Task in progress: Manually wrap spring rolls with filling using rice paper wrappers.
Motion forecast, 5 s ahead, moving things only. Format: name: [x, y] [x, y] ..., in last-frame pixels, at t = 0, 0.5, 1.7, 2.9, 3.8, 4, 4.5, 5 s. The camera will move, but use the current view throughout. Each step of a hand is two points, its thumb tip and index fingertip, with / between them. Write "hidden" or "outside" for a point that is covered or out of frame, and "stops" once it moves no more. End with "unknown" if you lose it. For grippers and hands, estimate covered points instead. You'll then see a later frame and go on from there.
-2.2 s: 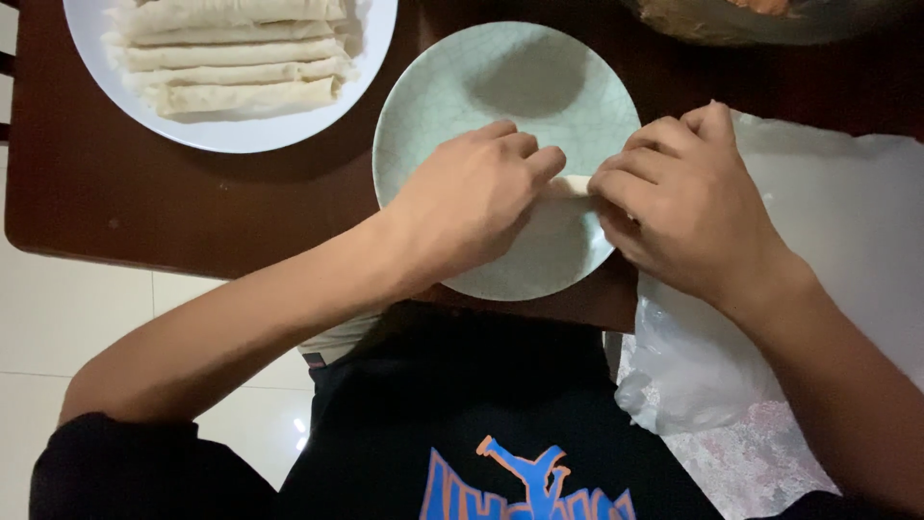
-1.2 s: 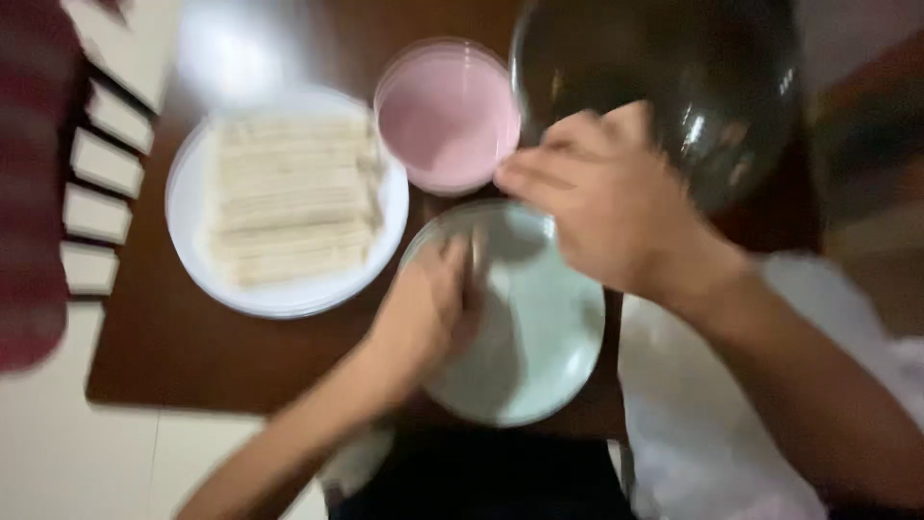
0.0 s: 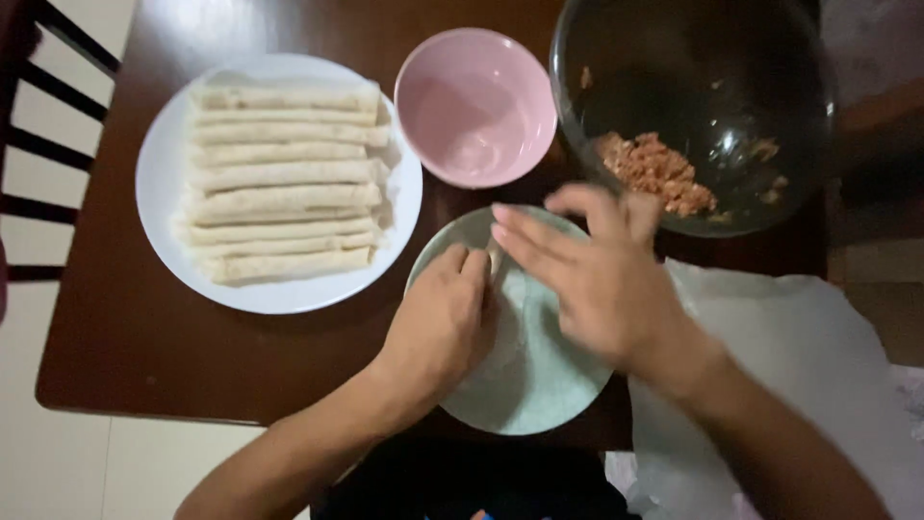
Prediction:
left hand: [488, 302]/[483, 280] [489, 298]/[482, 283] [488, 289]/[486, 262] [493, 284]/[485, 266] [491, 283]/[485, 266] [490, 284]/[485, 269] [488, 285]/[481, 271] [485, 275]/[480, 260]
right hand: [553, 276]/[496, 235] [555, 347]/[519, 299] [579, 276]/[544, 217] [551, 377]/[515, 314] [536, 406]/[519, 371] [535, 419]/[510, 366] [544, 415]/[520, 369] [560, 161]/[513, 126]

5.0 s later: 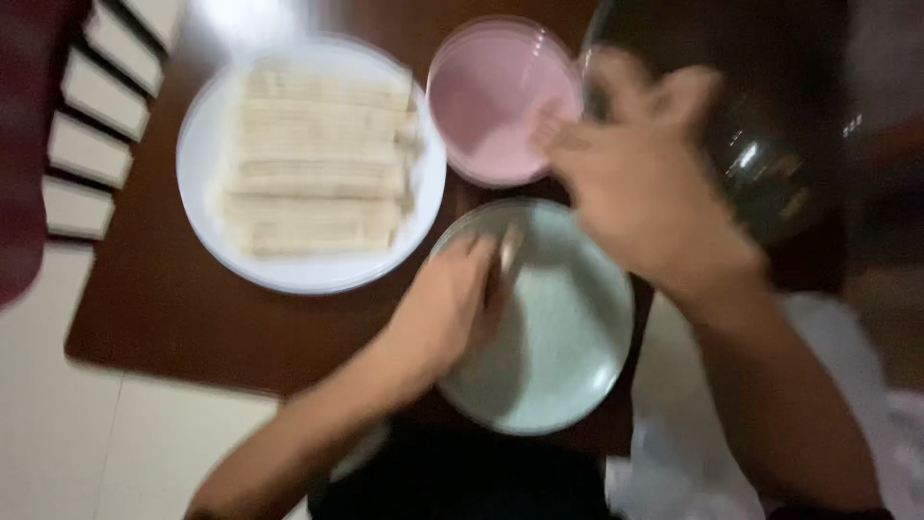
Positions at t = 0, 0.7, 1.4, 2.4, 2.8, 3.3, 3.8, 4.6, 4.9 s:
spring roll in white wrapper: [501, 274] [502, 285] [501, 276] [498, 279] [500, 280] [481, 305] [465, 314] [509, 330] [510, 280]
left hand: [498, 282]/[494, 267] [498, 299]/[496, 259] [496, 286]/[491, 264] [492, 288]/[488, 267] [494, 295]/[489, 270] [475, 320]/[458, 302] [453, 350]/[443, 346] [456, 333]/[452, 327] [462, 290]/[460, 275]
right hand: [580, 173]/[534, 136] [543, 191]/[506, 175] [521, 426]/[512, 409] [525, 443]/[503, 415] [551, 408]/[523, 346] [532, 289]/[493, 265] [494, 281]/[479, 278] [567, 345]/[546, 322] [554, 294]/[558, 282]

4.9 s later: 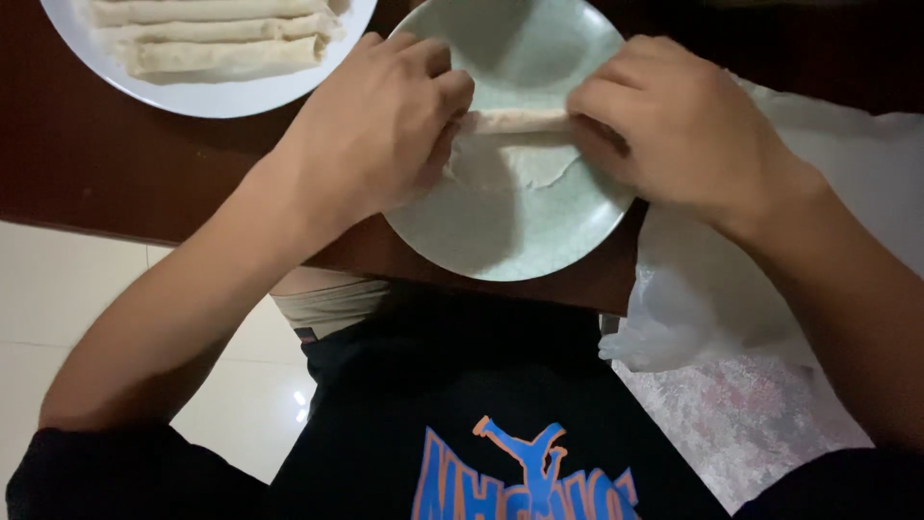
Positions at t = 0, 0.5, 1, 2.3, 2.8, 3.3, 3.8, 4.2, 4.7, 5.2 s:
spring roll in white wrapper: [515, 121] [507, 121] [502, 126] [495, 134] [506, 148] [503, 153] [501, 166] [507, 181] [503, 182] [516, 182]
left hand: [451, 137]/[448, 114] [416, 174]/[441, 134] [421, 131]/[427, 121] [459, 144]/[470, 121] [454, 174]/[473, 149] [461, 159]/[468, 151] [451, 187]/[457, 171] [463, 191]/[469, 162] [463, 192]/[459, 178] [467, 199]/[470, 164]
right hand: [574, 139]/[581, 122] [578, 141]/[575, 125] [583, 134]/[575, 100] [514, 153]/[519, 133] [548, 164]/[540, 146] [543, 168]/[531, 141] [549, 184]/[544, 159] [531, 208]/[532, 186] [523, 206]/[532, 171] [555, 209]/[568, 170]

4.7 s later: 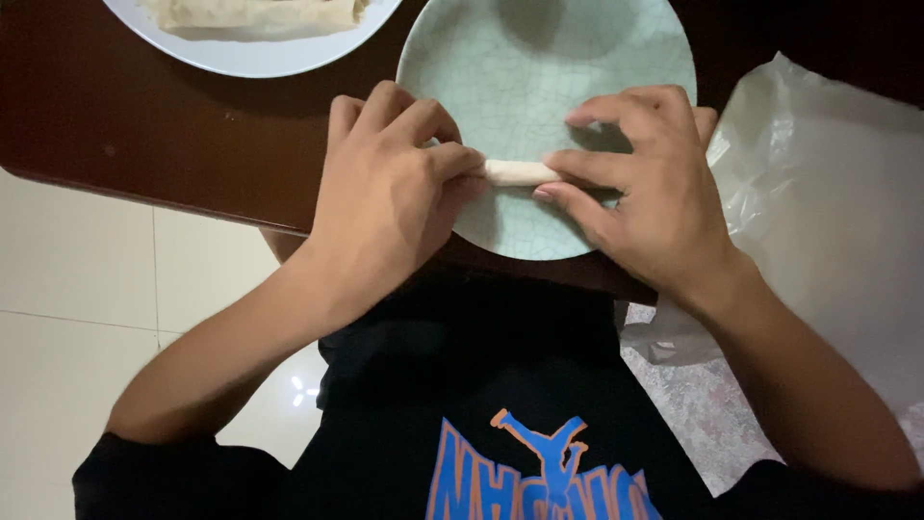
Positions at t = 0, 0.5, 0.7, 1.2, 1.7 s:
spring roll in white wrapper: [520, 173] [534, 174] [534, 172] [530, 173] [505, 133]
left hand: [479, 182]/[475, 168] [482, 190]/[487, 153] [494, 185]/[497, 164] [462, 187]/[464, 172] [406, 146]/[385, 107]
right hand: [539, 200]/[550, 163] [572, 204]/[587, 164] [570, 202]/[584, 162] [596, 197]/[605, 173] [592, 162]/[621, 119]

